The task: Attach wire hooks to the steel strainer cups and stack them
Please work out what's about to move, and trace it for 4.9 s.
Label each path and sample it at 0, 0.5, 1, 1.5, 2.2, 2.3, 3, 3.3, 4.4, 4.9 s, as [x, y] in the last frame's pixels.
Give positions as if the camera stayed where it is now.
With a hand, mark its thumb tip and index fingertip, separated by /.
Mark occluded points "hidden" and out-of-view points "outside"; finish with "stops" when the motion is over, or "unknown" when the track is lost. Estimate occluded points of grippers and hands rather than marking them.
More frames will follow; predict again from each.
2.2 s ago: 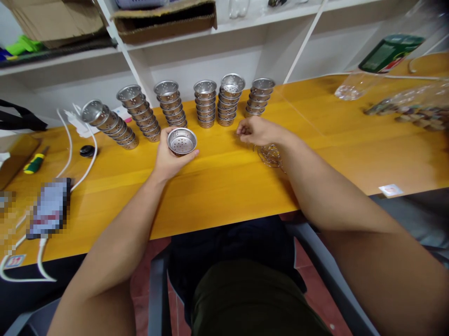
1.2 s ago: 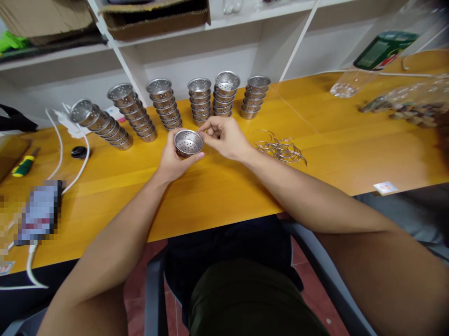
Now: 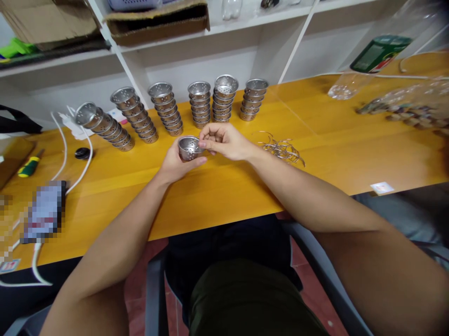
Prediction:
perforated steel strainer cup: [256, 86] [256, 86] [256, 86] [256, 86] [256, 86] [256, 86] [256, 87] [256, 87] [196, 142] [183, 143]
left hand: [205, 161]/[193, 141] [206, 158]/[193, 140] [203, 157]/[187, 134] [201, 158]/[189, 135] [195, 161]/[186, 144] [195, 161]/[185, 143] [194, 162]/[181, 136] [194, 161]/[181, 137] [209, 161]/[188, 124] [198, 156]/[181, 126]
right hand: [197, 152]/[200, 144] [194, 157]/[199, 148] [195, 146]/[193, 142] [195, 157]/[191, 150] [251, 93]/[275, 64] [246, 96]/[271, 68] [245, 92]/[259, 80] [244, 98]/[255, 90] [191, 162]/[190, 101] unknown

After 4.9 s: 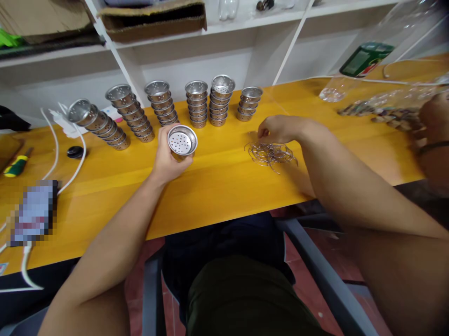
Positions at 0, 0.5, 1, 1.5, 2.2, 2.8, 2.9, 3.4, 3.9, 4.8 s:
thin wire hook: hidden hidden [265, 127] [237, 98] [196, 132] [199, 134] [197, 132] [196, 134] [197, 136] [194, 148]
left hand: [196, 155]/[178, 125] [198, 152]/[177, 124] [197, 152]/[175, 125] [198, 155]/[175, 130] [198, 161]/[179, 128] [200, 159]/[180, 131] [199, 159]/[183, 131] [199, 159]/[185, 135] [205, 163]/[186, 137] [202, 161]/[189, 138]

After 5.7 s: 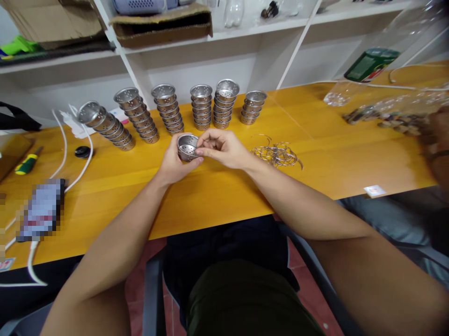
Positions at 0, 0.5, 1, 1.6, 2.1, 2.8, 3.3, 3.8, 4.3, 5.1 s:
perforated steel strainer cup: [188, 147] [185, 143] [177, 136] [186, 144] stops
left hand: [204, 160]/[191, 138] [199, 158]/[183, 131] [191, 149]/[174, 126] [194, 155]/[181, 135] [194, 158]/[182, 139] [195, 161]/[177, 131] [195, 159]/[177, 130] [194, 157]/[177, 130] [193, 156]/[177, 130] [192, 154]/[176, 129]
right hand: [194, 155]/[197, 147] [196, 157]/[188, 146] [202, 140]/[196, 126] [198, 147]/[191, 141] [198, 150]/[192, 145] [256, 99]/[262, 91] [258, 96]/[263, 110] [250, 103]/[257, 106] [251, 104]/[258, 104] [247, 105]/[259, 107]

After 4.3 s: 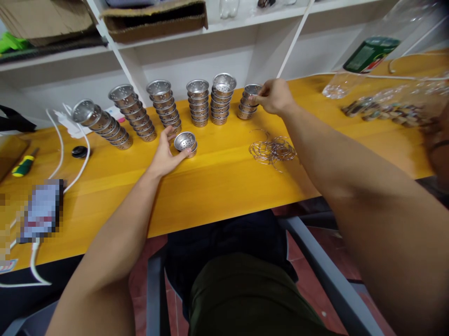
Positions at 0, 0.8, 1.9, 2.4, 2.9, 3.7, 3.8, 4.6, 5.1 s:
perforated steel strainer cup: [253, 91] [256, 94] [253, 81] [185, 134] [179, 132] [183, 132] [182, 132] [175, 137] [179, 139]
thin wire hook: hidden hidden hidden hidden hidden hidden hidden [258, 131] [244, 107]
left hand: [191, 153]/[174, 127] [191, 151]/[173, 126] [195, 150]/[174, 117] [198, 151]/[180, 121] [191, 143]/[171, 118] [194, 147]/[173, 122] stops
right hand: [249, 99]/[256, 98] [245, 100]/[257, 102] [229, 101]/[241, 50] [202, 141]/[198, 111] [258, 134]/[262, 135] [256, 134]/[258, 134] [259, 133]/[259, 133] [259, 134]/[266, 133] [241, 111]/[240, 110]

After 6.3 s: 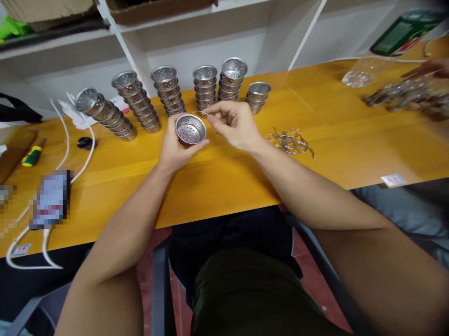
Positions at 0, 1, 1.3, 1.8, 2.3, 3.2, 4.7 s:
perforated steel strainer cup: [190, 131] [195, 130] [195, 132] [195, 133] [190, 133] [192, 134] [205, 100]
thin wire hook: [202, 113] [200, 116] [198, 122] [200, 127] [201, 136] [200, 138] hidden
left hand: [208, 148]/[187, 115] [214, 151]/[191, 118] [214, 149]/[192, 119] [214, 152]/[192, 119] [205, 147]/[192, 123] [210, 149]/[192, 121] [199, 148]/[175, 111]
right hand: [195, 118]/[199, 116] [200, 123]/[193, 116] [199, 125]/[194, 122] [201, 128]/[198, 128] [202, 141]/[203, 137] [199, 150]/[202, 140] [201, 121]/[205, 113]

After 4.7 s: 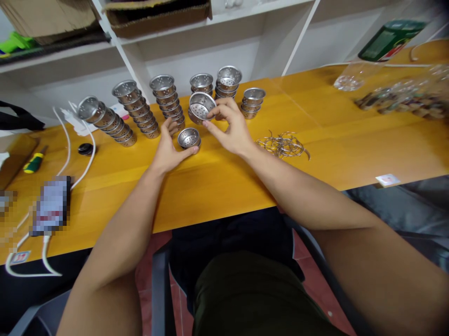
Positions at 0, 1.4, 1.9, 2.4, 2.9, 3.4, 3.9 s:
perforated steel strainer cup: [201, 106] [185, 131] stops
perforated steel strainer cup: [254, 95] [254, 95] [254, 92] [257, 88] [265, 84] [215, 132] [226, 125]
short stack of steel strainer cups: [250, 110] [250, 110] [250, 110] [250, 110] [252, 101] [200, 144] [205, 142]
left hand: [198, 152]/[174, 117] [197, 149]/[177, 118] [193, 146]/[172, 117] [192, 145]/[170, 115] [187, 138]/[165, 110] [214, 159]/[199, 128] [219, 158]/[207, 136]
right hand: [199, 126]/[203, 118] [216, 108]/[216, 106] [242, 105]/[250, 98] [246, 106]/[258, 83] [248, 102]/[258, 83] [203, 162]/[199, 122] [210, 152]/[205, 122]

